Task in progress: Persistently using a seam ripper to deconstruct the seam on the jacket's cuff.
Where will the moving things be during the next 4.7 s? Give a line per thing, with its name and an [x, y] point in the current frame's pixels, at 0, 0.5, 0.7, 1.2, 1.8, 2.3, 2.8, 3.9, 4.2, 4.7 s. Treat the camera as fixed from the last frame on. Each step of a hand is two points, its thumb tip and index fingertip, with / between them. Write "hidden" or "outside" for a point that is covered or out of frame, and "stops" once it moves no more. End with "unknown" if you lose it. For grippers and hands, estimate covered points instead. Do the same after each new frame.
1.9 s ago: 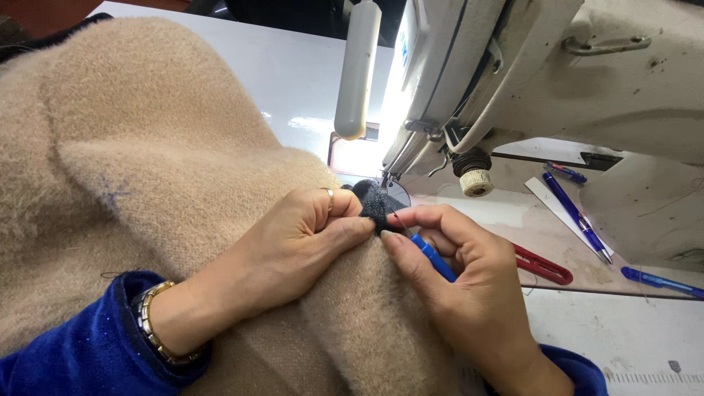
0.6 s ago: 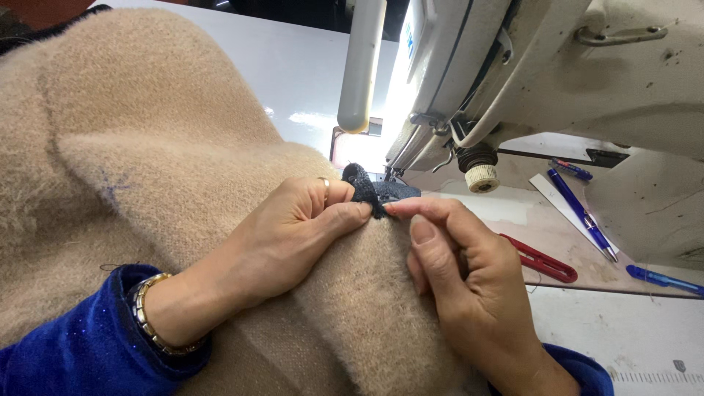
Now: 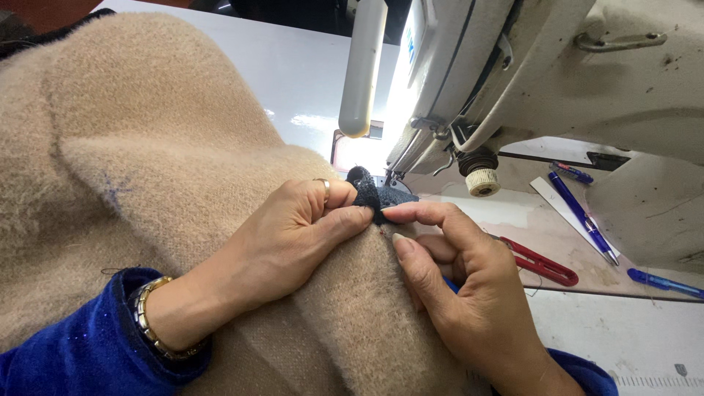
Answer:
blue seam ripper: [447, 282] [452, 285] [450, 284] hidden hidden [413, 248] [414, 250] [431, 252] [437, 243] hidden
left hand: [372, 211]/[323, 236] [369, 219]/[339, 243] [369, 219]/[338, 244] [370, 219]/[329, 244] [375, 221]/[332, 243] [383, 240]/[364, 255] [366, 252]/[367, 258] [366, 258]/[356, 261] [366, 260]/[355, 264] [375, 213]/[370, 241]
right hand: [398, 247]/[384, 223] [403, 245]/[385, 221] [400, 244]/[385, 221] [402, 242]/[386, 221] [399, 246]/[387, 220] [417, 237]/[393, 218] [412, 241]/[390, 220] [397, 245]/[404, 244] [402, 242]/[407, 237] [423, 222]/[407, 208]

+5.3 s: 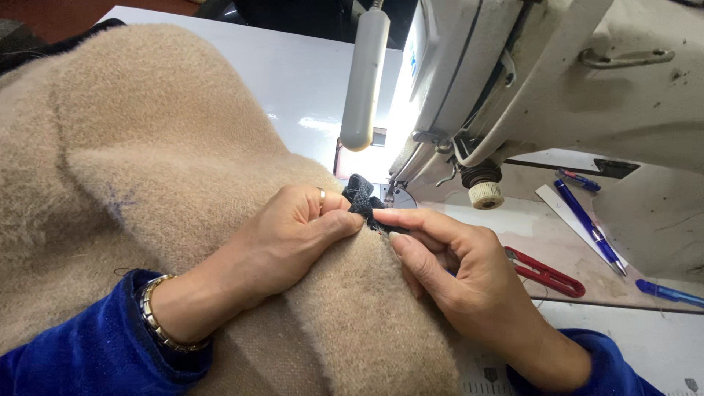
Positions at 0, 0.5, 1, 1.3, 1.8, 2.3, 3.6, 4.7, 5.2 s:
blue seam ripper: hidden hidden [447, 276] hidden hidden hidden [416, 262] [452, 279] [450, 280]
left hand: [363, 218]/[331, 243] [366, 238]/[366, 250] [367, 241]/[372, 255] [367, 239]/[366, 257] [370, 241]/[381, 250] [374, 249]/[368, 256] [367, 264]/[347, 271] [367, 235]/[358, 260] [367, 237]/[369, 259]
right hand: [396, 244]/[372, 219] [399, 250]/[375, 219] [397, 251]/[376, 225] [401, 247]/[380, 227] [408, 243]/[388, 219] [403, 243]/[393, 232] [385, 257]/[391, 250] [399, 258]/[376, 227] [398, 259]/[378, 230]

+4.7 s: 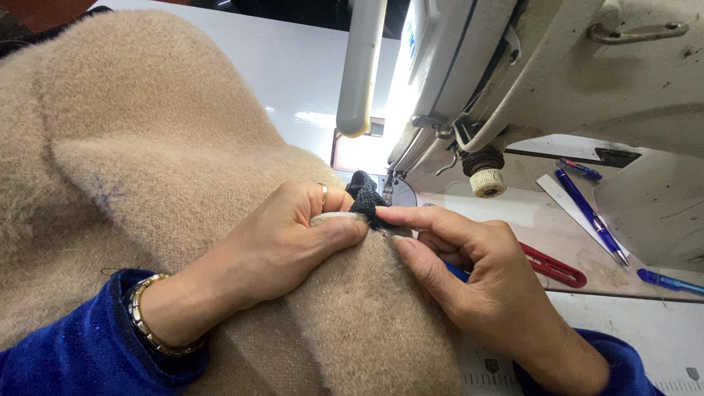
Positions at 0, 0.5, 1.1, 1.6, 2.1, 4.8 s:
beige fuzzy jacket with dark trim: [200, 200] [200, 201] [200, 200] [201, 199] [202, 196] [207, 215]
blue seam ripper: [453, 271] [452, 271] hidden hidden hidden [439, 236]
left hand: [366, 227]/[357, 253] [366, 229]/[369, 251] [373, 225]/[362, 252] [375, 229]/[387, 242] [372, 238]/[388, 241] [378, 391]/[288, 255]
right hand: [399, 250]/[375, 219] [398, 251]/[377, 221] [402, 242]/[383, 223] [407, 242]/[383, 217] [420, 230]/[390, 205] [400, 249]/[405, 249]

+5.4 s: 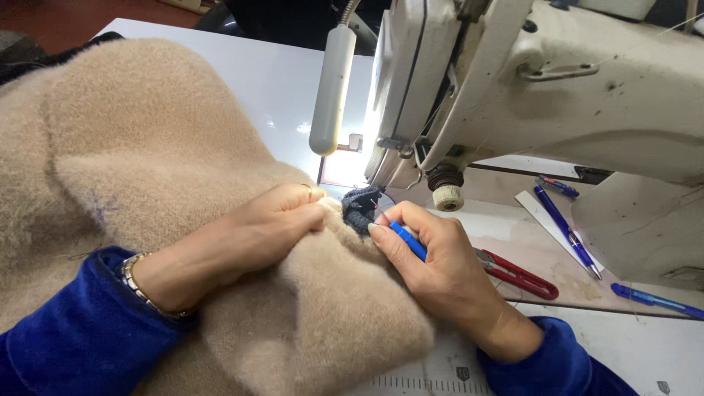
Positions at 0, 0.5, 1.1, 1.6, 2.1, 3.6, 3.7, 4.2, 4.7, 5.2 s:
blue seam ripper: [405, 238] [404, 233] [398, 245] [396, 242] [395, 242] [389, 244] [389, 244] [393, 279] [397, 274] [403, 273]
left hand: [328, 215]/[313, 229] [351, 228]/[363, 237] [312, 325]/[309, 295] [303, 229]/[325, 230] [336, 234]/[296, 238] [344, 243]/[302, 243] [341, 237]/[301, 241] [329, 227]/[302, 236] [329, 234]/[292, 234] [329, 239]/[296, 237]
right hand: [373, 232]/[384, 246] [373, 226]/[380, 242] [363, 245]/[372, 243] [362, 235]/[372, 251] [362, 236]/[371, 248] [356, 244]/[357, 242] [356, 242]/[354, 230] [354, 258]/[336, 224] [354, 252]/[339, 221] [357, 248]/[339, 222]

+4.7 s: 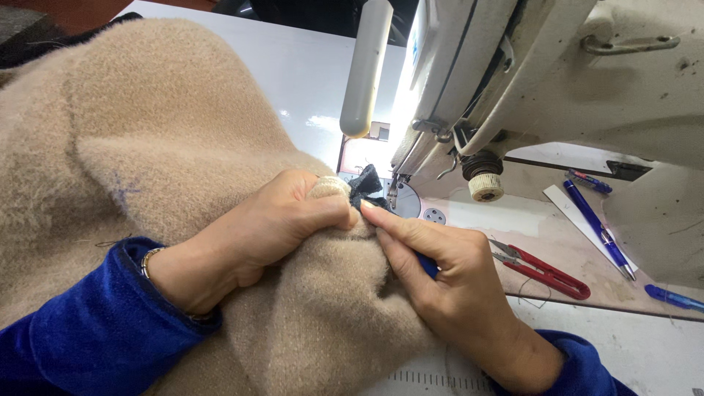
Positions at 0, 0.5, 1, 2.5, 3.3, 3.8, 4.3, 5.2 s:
blue seam ripper: [427, 265] [432, 265] [430, 263] hidden [402, 252] [450, 248] [412, 254] [413, 242]
left hand: [354, 221]/[316, 220] [354, 226]/[320, 223] [356, 231]/[326, 229] [374, 242]/[329, 237] [372, 246]/[332, 238] [370, 235]/[332, 233] [372, 244]/[348, 241] [342, 247]/[330, 246]
right hand: [381, 240]/[366, 208] [383, 236]/[364, 209] [382, 234]/[366, 216] [382, 231]/[382, 225] [396, 217]/[385, 232] [405, 231]/[406, 224] [383, 245]/[373, 222] [386, 242]/[384, 228]

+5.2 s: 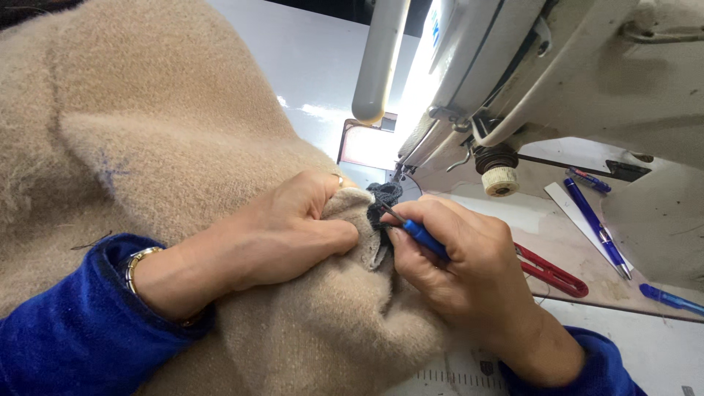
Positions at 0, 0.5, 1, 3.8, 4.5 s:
beige fuzzy jacket with dark trim: [211, 187] [218, 186] [214, 187] [207, 170] [218, 182]
left hand: [346, 238]/[334, 237] [390, 229]/[361, 243] [373, 231]/[337, 235] [357, 209]/[314, 216] [362, 200]/[341, 214]

